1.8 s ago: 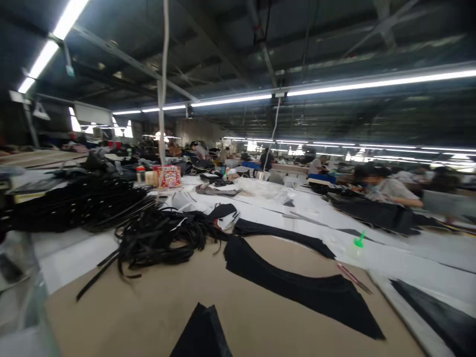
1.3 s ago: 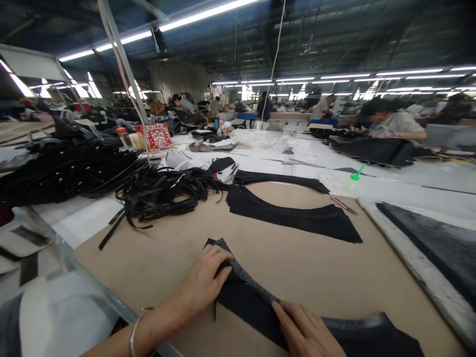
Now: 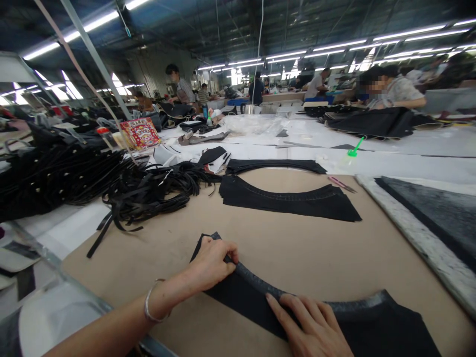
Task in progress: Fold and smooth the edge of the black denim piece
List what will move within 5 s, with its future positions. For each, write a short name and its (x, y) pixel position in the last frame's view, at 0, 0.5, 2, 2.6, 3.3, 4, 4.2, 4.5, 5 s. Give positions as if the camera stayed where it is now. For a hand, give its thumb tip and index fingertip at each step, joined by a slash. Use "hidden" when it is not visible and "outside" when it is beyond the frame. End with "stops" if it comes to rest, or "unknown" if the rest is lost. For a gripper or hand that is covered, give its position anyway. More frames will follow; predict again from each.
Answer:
curved black denim piece: (276, 314) (276, 315) (254, 302) (247, 301) (232, 294) (236, 293) (240, 294) stops
left hand: (231, 266)/(237, 265) (233, 264)/(235, 263) (221, 247)/(222, 246) (219, 247)/(220, 240) (210, 245)/(219, 244) (208, 236)/(223, 229) (215, 241)/(227, 237) (214, 242)/(218, 242) (214, 242)/(217, 245)
right hand: (288, 315)/(268, 296) (285, 314)/(267, 298) (257, 295)/(242, 276) (244, 286)/(231, 263) (232, 275)/(221, 253) (231, 261)/(221, 248) (226, 252)/(225, 241) (224, 249)/(222, 247) (223, 251)/(219, 248)

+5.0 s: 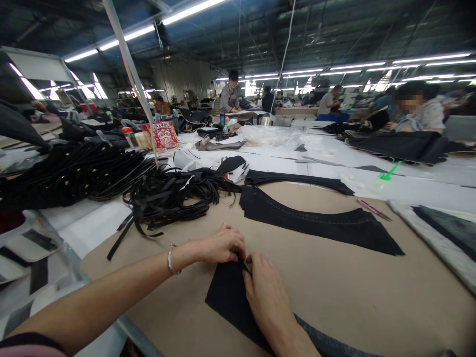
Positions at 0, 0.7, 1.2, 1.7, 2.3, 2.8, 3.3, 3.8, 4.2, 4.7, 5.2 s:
curved black denim piece: (257, 324) (259, 329) (260, 330) (261, 332) (266, 337) (268, 342) (274, 347) (289, 354) outside outside (281, 351)
left hand: (239, 260)/(243, 264) (231, 256)/(244, 268) (229, 257)/(240, 263) (234, 261)/(247, 268) (239, 268)/(252, 275) (235, 271)/(253, 282) (236, 280)/(256, 286) (239, 289)/(259, 292) (246, 303)/(272, 305) (265, 322)/(287, 318) (240, 303)/(266, 301)
right hand: (250, 272)/(245, 268) (253, 278)/(245, 277) (252, 278)/(242, 274) (253, 278)/(244, 276) (255, 284)/(251, 281) (261, 290)/(251, 288) (265, 297)/(254, 297) (280, 315)/(266, 316) (291, 328)/(276, 328) (298, 332)/(285, 340) (279, 319)/(269, 321)

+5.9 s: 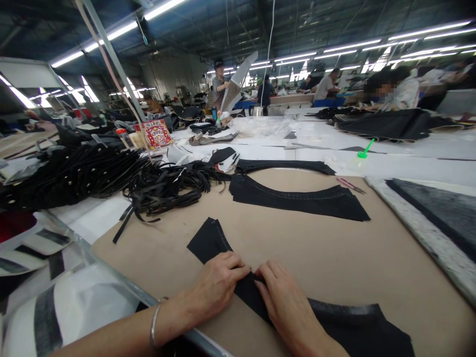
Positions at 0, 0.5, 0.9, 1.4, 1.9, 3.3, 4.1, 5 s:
curved black denim piece: (260, 298) (268, 305) (273, 308) (268, 311) (268, 312) (269, 313) (277, 310) (284, 316)
left hand: (240, 274)/(254, 274) (235, 281)/(260, 279) (240, 281)/(262, 280) (248, 290)/(269, 287) (242, 288)/(265, 286) (265, 310)/(292, 311) (301, 341)/(328, 336) (326, 351)/(356, 356)
right hand: (262, 280)/(255, 283) (274, 291)/(264, 296) (283, 297)/(272, 301) (275, 296)/(265, 296) (280, 301)/(270, 303) (326, 339)/(315, 343) (352, 351)/(343, 356) outside

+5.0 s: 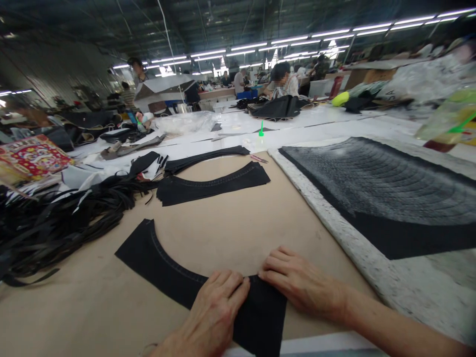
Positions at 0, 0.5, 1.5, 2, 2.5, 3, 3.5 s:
curved black denim piece: (187, 291) (188, 290) (192, 293) (165, 275) (194, 219) (210, 179) (225, 181)
left hand: (236, 294)/(255, 284) (238, 295)/(259, 278) (259, 296)/(264, 279) (141, 233)/(139, 225) (151, 200)/(148, 199) (176, 190)/(176, 182) (295, 210)/(309, 208)
right hand: (270, 280)/(262, 283) (279, 281)/(264, 277) (295, 291)/(271, 284) unknown

